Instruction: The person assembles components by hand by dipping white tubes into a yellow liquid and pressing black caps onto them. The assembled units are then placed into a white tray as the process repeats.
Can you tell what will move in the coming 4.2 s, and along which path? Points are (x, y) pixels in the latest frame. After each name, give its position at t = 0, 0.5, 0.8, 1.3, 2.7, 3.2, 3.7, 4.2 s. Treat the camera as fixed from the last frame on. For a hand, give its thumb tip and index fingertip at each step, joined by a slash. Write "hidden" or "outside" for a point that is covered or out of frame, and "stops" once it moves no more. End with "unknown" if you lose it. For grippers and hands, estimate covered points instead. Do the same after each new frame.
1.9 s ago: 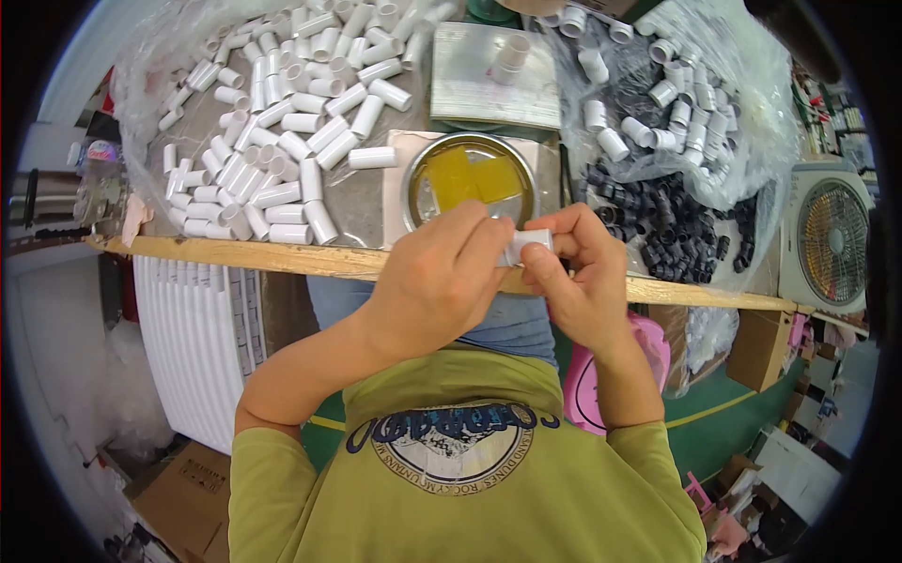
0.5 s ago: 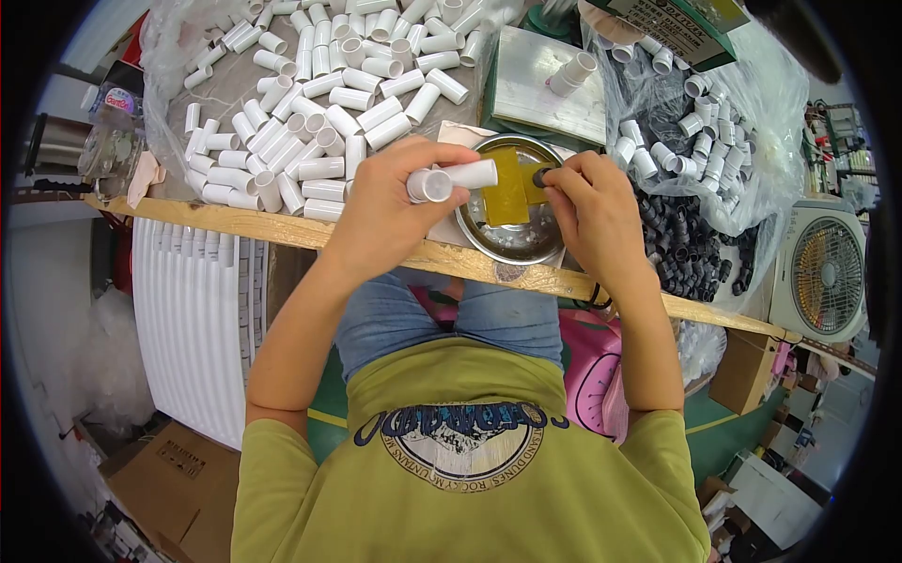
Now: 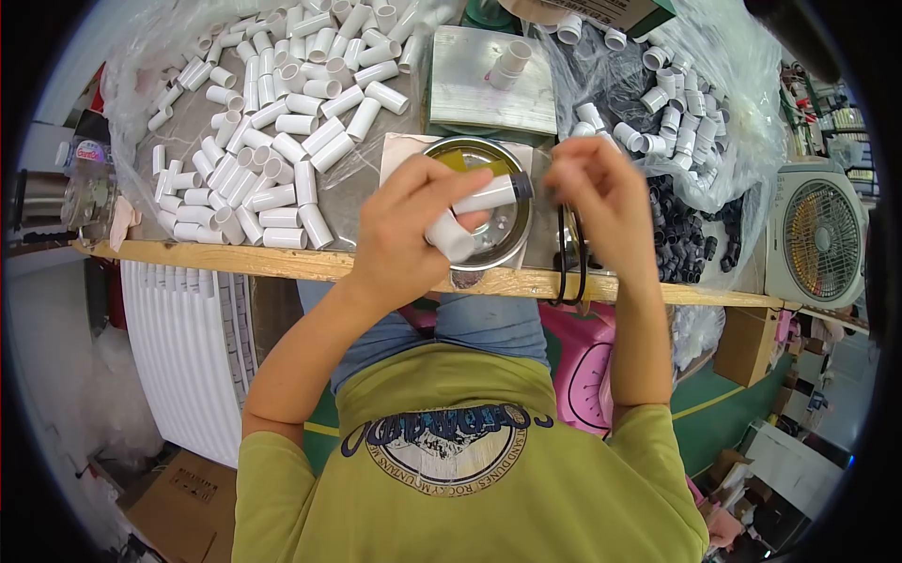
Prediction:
white plastic tube: (451, 236) (446, 146) (509, 163) (431, 137) (352, 79) (341, 148) (420, 174) (403, 161)
white plastic tube: (509, 65) (509, 65) (509, 65) (479, 162) (367, 66) (355, 122) (429, 138) (420, 140)
white plastic tube: (486, 194) (501, 141) (504, 109) (509, 63) stops
white plastic tube: hidden hidden hidden hidden hidden (416, 143) (489, 170) (475, 162)
black plastic cap: (521, 186) (534, 135) hidden hidden hidden hidden hidden hidden
black plastic cap: hidden hidden hidden hidden (592, 163) (495, 166) (539, 171) (519, 158)
short white sleeve: (589, 117) (554, 133) (529, 130) hidden hidden hidden hidden hidden
left hand: (476, 215)/(487, 174) (490, 162)/(490, 137) (503, 142)/(518, 93) (474, 178)/(490, 119) (379, 95)/(373, 58) (403, 147)/(388, 110) (489, 180)/(463, 144) (474, 171)/(457, 137)
right hand: (560, 162)/(562, 157) (564, 151)/(561, 110) (537, 146)/(539, 109) (511, 169)/(501, 138) (580, 178)/(591, 168) (508, 186)/(508, 171) (544, 189)/(540, 167) (583, 128)/(592, 112)

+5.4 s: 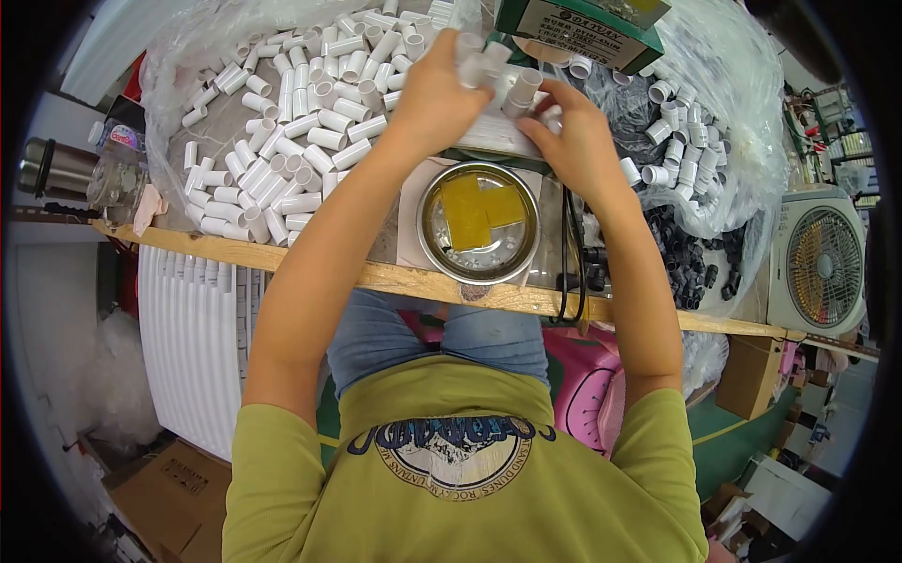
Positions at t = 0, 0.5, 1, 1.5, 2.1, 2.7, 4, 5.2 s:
white plastic tube: (472, 65) (485, 257) (397, 326) (136, 257) hidden hidden hidden hidden
white plastic tube: hidden (495, 217) (410, 295) hidden hidden hidden hidden hidden
white plastic tube: (521, 93) (521, 200) (413, 263) hidden hidden hidden hidden hidden
white plastic tube: (493, 59) (519, 97) stops
white plastic tube: hidden hidden hidden hidden hidden hidden (421, 205) (475, 213)
left hand: (488, 91)/(472, 53) (497, 235)/(491, 197) (394, 298)/(393, 268) (151, 265)/(145, 259) (130, 256)/(130, 263) (127, 238)/(113, 242) (415, 228)/(418, 190) (464, 233)/(468, 200)
right hand: (530, 119)/(539, 97) (514, 204)/(508, 190) (426, 274)/(430, 245) (638, 212)/(634, 202) (661, 226)/(656, 219) (636, 255)/(640, 236) (631, 183)/(635, 159) (498, 213)/(500, 190)

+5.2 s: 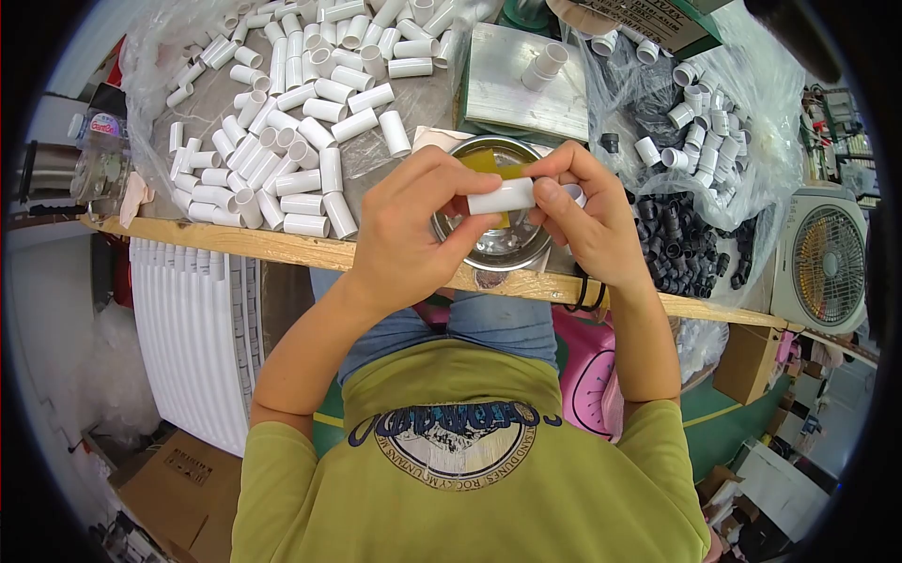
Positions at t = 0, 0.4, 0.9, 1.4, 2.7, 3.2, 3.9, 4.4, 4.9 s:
white plastic tube: (544, 66) (544, 66) (544, 66) (548, 60) (361, 93) (379, 127) (448, 198) (475, 162) (476, 107)
white plastic tube: (500, 197) (521, 185) (569, 190) (520, 40) (544, 64) stops
white plastic tube: (395, 134) (395, 134) (395, 134) (395, 134) (395, 134) (442, 150) (513, 179) (540, 153) (537, 107)
black plastic cap: (609, 142) (609, 142) (609, 142) hidden (608, 138) (522, 180) (559, 176) (584, 152) (579, 100)
short white sleeve: (647, 151) (647, 151) (647, 151) (647, 151) (647, 151) (647, 151) (649, 152) (614, 134) (577, 124)
short white sleeve: (674, 159) (674, 159) (674, 159) (674, 159) (674, 159) (674, 159) (675, 160) (633, 153) (600, 137)
left hand: (486, 218)/(493, 182) (517, 200)/(521, 169) (562, 204)/(574, 169) (519, 69)/(510, 36) (392, 107)/(370, 90) (394, 135)/(387, 118) (507, 203)/(512, 161) (533, 176)/(533, 140) (534, 120)/(527, 93)
right hand: (527, 198)/(526, 170) (512, 224)/(526, 134) (551, 205)/(556, 120) (538, 86)/(557, 55) (614, 138)/(618, 130) (535, 196)/(536, 188) (654, 155)/(672, 140) (614, 147)/(626, 128) (573, 140)/(595, 112)

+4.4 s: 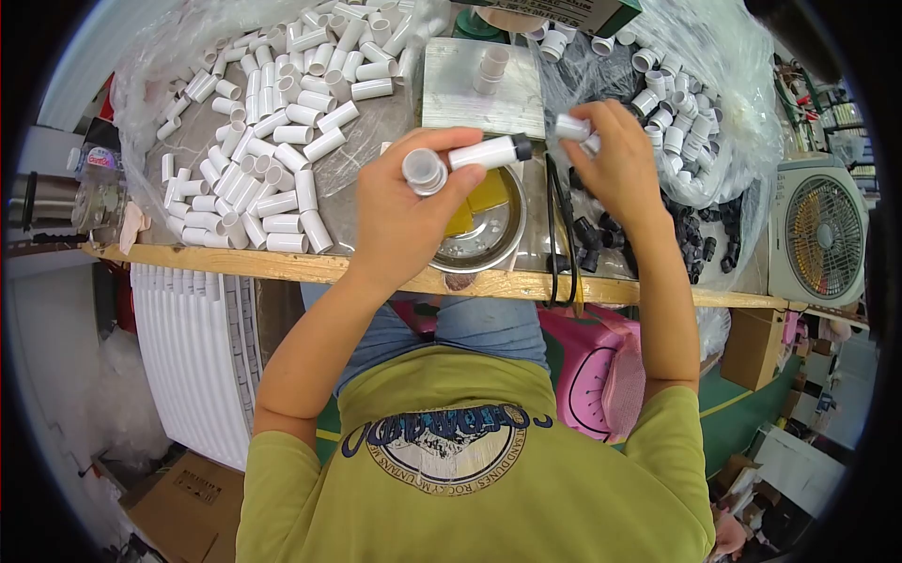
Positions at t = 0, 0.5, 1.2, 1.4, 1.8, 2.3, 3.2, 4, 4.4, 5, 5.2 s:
white plastic tube: (424, 170) (423, 119) (452, 150) (515, 176) (430, 44) (455, 183) hidden (416, 238) (422, 215) (457, 45) (405, 57)
white plastic tube: (490, 69) (490, 69) (490, 69) (490, 69) (494, 65) (502, 189) hidden (441, 210) (460, 195) (456, 202) (455, 204)
white plastic tube: (482, 153) (478, 111) (493, 134) (479, 97) (452, 37) (482, 71) (482, 71) (482, 71) (482, 71) (507, 58) (490, 62)
white plastic tube: hidden hidden hidden hidden hidden hidden hidden (450, 183) (488, 218) (482, 57) (444, 56)
black plastic cap: (521, 146) (516, 98) (522, 128) hidden hidden hidden hidden hidden hidden hidden hidden
black plastic cap: hidden hidden hidden hidden hidden hidden (577, 179) (482, 174) (522, 197) hidden hidden
short white sleeve: (571, 128) (528, 122) (536, 131) hidden hidden hidden hidden hidden hidden hidden hidden
short white sleeve: (591, 144) (550, 132) (538, 161) (533, 137) (519, 86) (555, 200) (584, 190) (529, 199) (540, 177) hidden hidden
left hand: (480, 177)/(476, 143) (477, 124)/(471, 99) (472, 148)/(478, 115) (494, 155)/(511, 123) (451, 71)/(450, 45) (497, 241)/(492, 153) (331, 124)/(331, 97) (435, 209)/(436, 183) (492, 232)/(482, 202) (480, 77)/(451, 36) (457, 86)/(441, 54)
right hand: (571, 140)/(581, 120) (525, 138)/(543, 108) (527, 152)/(525, 111) (519, 153)/(511, 114) (489, 96)/(504, 74) (495, 197)/(489, 182) (575, 188)/(574, 168) (496, 180)/(498, 177) (561, 151)/(538, 132) (510, 86)/(523, 59) (510, 99)/(525, 64)

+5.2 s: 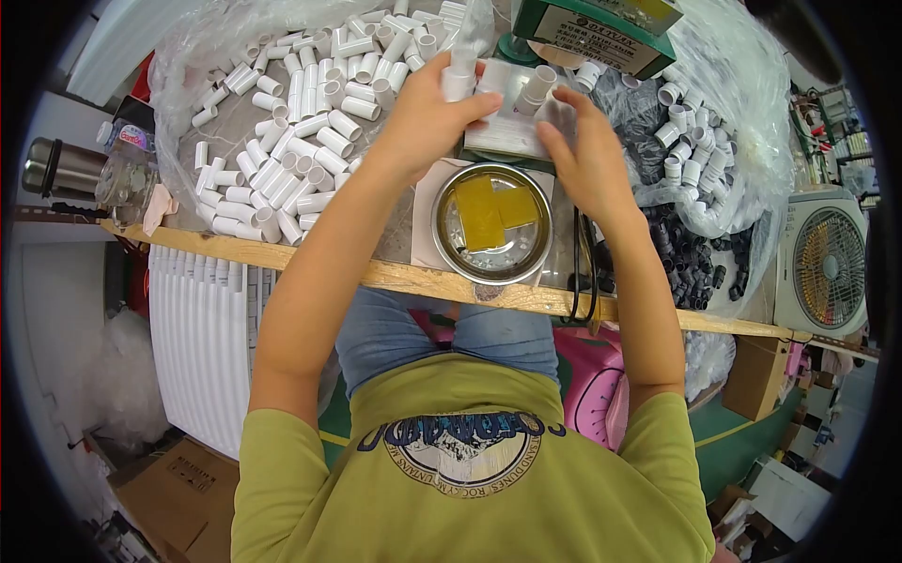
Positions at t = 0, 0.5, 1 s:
white plastic tube: (458, 77) (479, 259) (478, 343)
white plastic tube: (499, 218) (500, 223) (500, 327)
white plastic tube: (534, 90) (531, 240) (521, 299)
white plastic tube: (493, 80) (539, 102) (539, 102)
left hand: (503, 110)/(488, 77) (511, 269)/(504, 226) (485, 314)/(492, 295)
right hand: (548, 125)/(564, 93) (522, 247)/(527, 227) (550, 282)/(562, 276)

